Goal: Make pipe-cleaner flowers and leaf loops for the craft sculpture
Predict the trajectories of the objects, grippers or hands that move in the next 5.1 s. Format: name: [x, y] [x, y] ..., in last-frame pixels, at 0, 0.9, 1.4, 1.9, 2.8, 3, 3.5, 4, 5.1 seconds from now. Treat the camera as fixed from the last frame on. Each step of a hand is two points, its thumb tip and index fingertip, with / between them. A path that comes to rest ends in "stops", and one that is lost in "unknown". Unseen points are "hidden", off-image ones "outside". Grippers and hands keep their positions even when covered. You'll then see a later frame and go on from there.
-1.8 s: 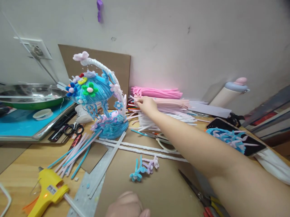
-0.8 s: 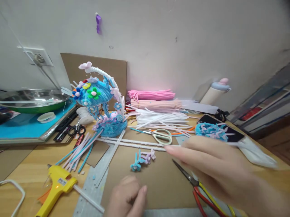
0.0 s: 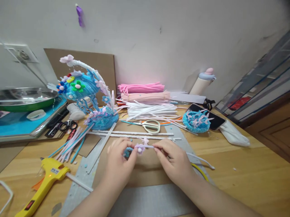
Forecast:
lavender pipe cleaner: [177, 151] [172, 152] [161, 135] [165, 140] [175, 162] [171, 165] [170, 165] [160, 181] [150, 173]
pair of translucent glue sticks: [103, 146] [103, 146] [103, 146] [103, 146] [103, 146] [102, 144] [114, 148] [140, 168] [151, 171]
small pink pipe-cleaner flower: [145, 142] [145, 142] [145, 142] [150, 149] [143, 144] stops
left hand: [136, 147]/[136, 150] [134, 149]/[134, 153] [137, 146]/[138, 144] [117, 149]/[120, 148] [89, 167]/[91, 164] [107, 147]/[104, 145] [120, 150]/[122, 156] [144, 178]/[142, 181] [144, 183]/[148, 174]
right hand: [158, 150]/[152, 149] [159, 152]/[153, 150] [155, 138]/[152, 132] [146, 140]/[148, 140] [159, 162]/[150, 160] [155, 168]/[147, 167] [155, 168]/[148, 165] [143, 180]/[143, 186] [153, 167]/[150, 172]

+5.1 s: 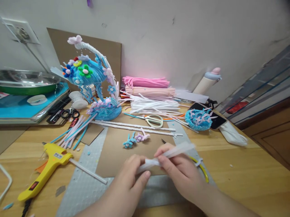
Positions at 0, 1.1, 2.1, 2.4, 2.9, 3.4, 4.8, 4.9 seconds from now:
lavender pipe cleaner: [155, 162] [151, 154] [142, 161] [146, 174] [144, 165] [145, 172] [150, 190] outside
pair of translucent glue sticks: [159, 159] [146, 158] [142, 156] [154, 178] [148, 167] [144, 173] [150, 197] outside
left hand: [148, 171]/[152, 164] [147, 165]/[152, 175] [139, 159]/[141, 174] [151, 178]/[151, 193] [145, 166]/[144, 180] [145, 166]/[140, 188] [151, 191]/outside outside
right hand: [160, 156]/[156, 161] [143, 163]/[143, 152] [142, 161]/[140, 166] [150, 181]/[157, 188] [153, 171]/[154, 178] [150, 174]/[150, 178] [152, 199]/[155, 201] outside

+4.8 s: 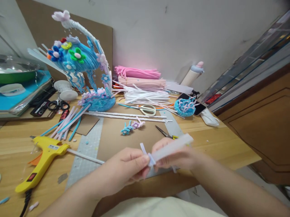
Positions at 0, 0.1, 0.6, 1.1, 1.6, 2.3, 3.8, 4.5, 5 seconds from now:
lavender pipe cleaner: [151, 160] [157, 182] [146, 157] [147, 148] [147, 148] [147, 149] [143, 148] [146, 146] [154, 174]
pair of translucent glue sticks: [155, 158] [162, 183] [154, 163] [147, 148] [147, 148] [147, 149] [141, 153] [143, 150] [154, 174]
left hand: [153, 158]/[146, 180] [157, 179]/[147, 202] [146, 160]/[142, 172] [144, 143]/[143, 162] [143, 143]/[145, 163] [144, 143]/[145, 164] [144, 146]/[139, 162] [143, 143]/[140, 162] [150, 168]/[141, 196]
right hand: [153, 165]/[154, 169] [159, 179]/[162, 179] [153, 158]/[158, 165] [154, 151]/[151, 155] [155, 153]/[152, 157] [155, 153]/[153, 156] [150, 146]/[153, 150] [150, 147]/[151, 148] [153, 167]/[146, 168]

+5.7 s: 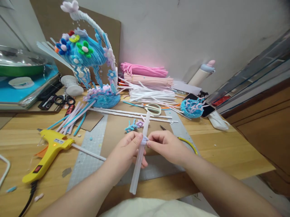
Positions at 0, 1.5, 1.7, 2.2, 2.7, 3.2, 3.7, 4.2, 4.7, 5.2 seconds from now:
lavender pipe cleaner: [144, 140] [145, 147] [144, 147] [146, 146] [146, 145] [143, 145] [145, 146] [145, 144] [147, 144] [147, 146]
pair of translucent glue sticks: [141, 152] [138, 156] [137, 156] [139, 157] [138, 154] [136, 154] [138, 156] [138, 154] [144, 141] [138, 153]
left hand: [145, 132]/[144, 141] [144, 136]/[146, 150] [144, 136]/[147, 151] [147, 137]/[146, 151] [148, 135]/[144, 147] [143, 134]/[143, 147] [144, 137]/[144, 149] [146, 136]/[143, 149] [147, 143]/[147, 153] [145, 136]/[141, 150]
right hand: [146, 143]/[150, 150] [150, 147]/[146, 145] [148, 152]/[143, 144] [149, 148]/[148, 152] [145, 149]/[146, 150] [147, 150]/[141, 142] [146, 149]/[144, 148] [146, 148]/[145, 154] [147, 146]/[151, 150] [150, 149]/[144, 143]

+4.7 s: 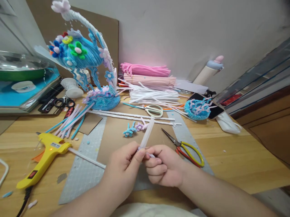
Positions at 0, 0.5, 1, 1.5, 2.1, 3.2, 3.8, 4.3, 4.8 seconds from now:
lavender pipe cleaner: [144, 151] [144, 154] [147, 149] [141, 149] [144, 150] [166, 141] [162, 152] [168, 142] [151, 148]
pair of translucent glue sticks: [141, 148] [134, 162] [138, 158] [133, 164] [139, 163] [142, 159] [136, 168] [104, 125] [112, 121]
left hand: [145, 151]/[145, 161] [142, 143]/[138, 158] [146, 147]/[144, 159] [142, 140]/[140, 154] [145, 144]/[144, 155] [125, 171]/[124, 179] unknown
right hand: [144, 154]/[148, 158] [147, 158]/[140, 150] [143, 153]/[147, 157] [146, 154]/[142, 153] [146, 146]/[149, 152] [157, 143]/[158, 142] [150, 158]/[154, 153] [165, 125]/[160, 124] [152, 148]/[143, 135]

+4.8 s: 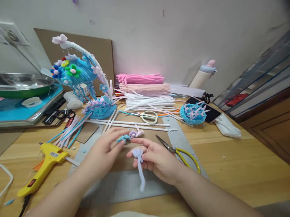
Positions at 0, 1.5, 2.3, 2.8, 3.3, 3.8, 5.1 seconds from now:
lavender pipe cleaner: [139, 157] [133, 155] [133, 161] [131, 161] [132, 159] [132, 158] [130, 155]
left hand: [123, 140]/[128, 132] [132, 162]/[131, 152] [133, 155]/[134, 163] [134, 160]/[132, 163] [136, 161]/[134, 158] [135, 159]/[133, 157] [133, 153]/[131, 151]
right hand: [139, 156]/[133, 144] [136, 159]/[138, 152] [139, 165]/[134, 165] [136, 166]/[132, 164] [144, 153]/[140, 161] [142, 153]/[141, 162] [141, 155]/[141, 161]

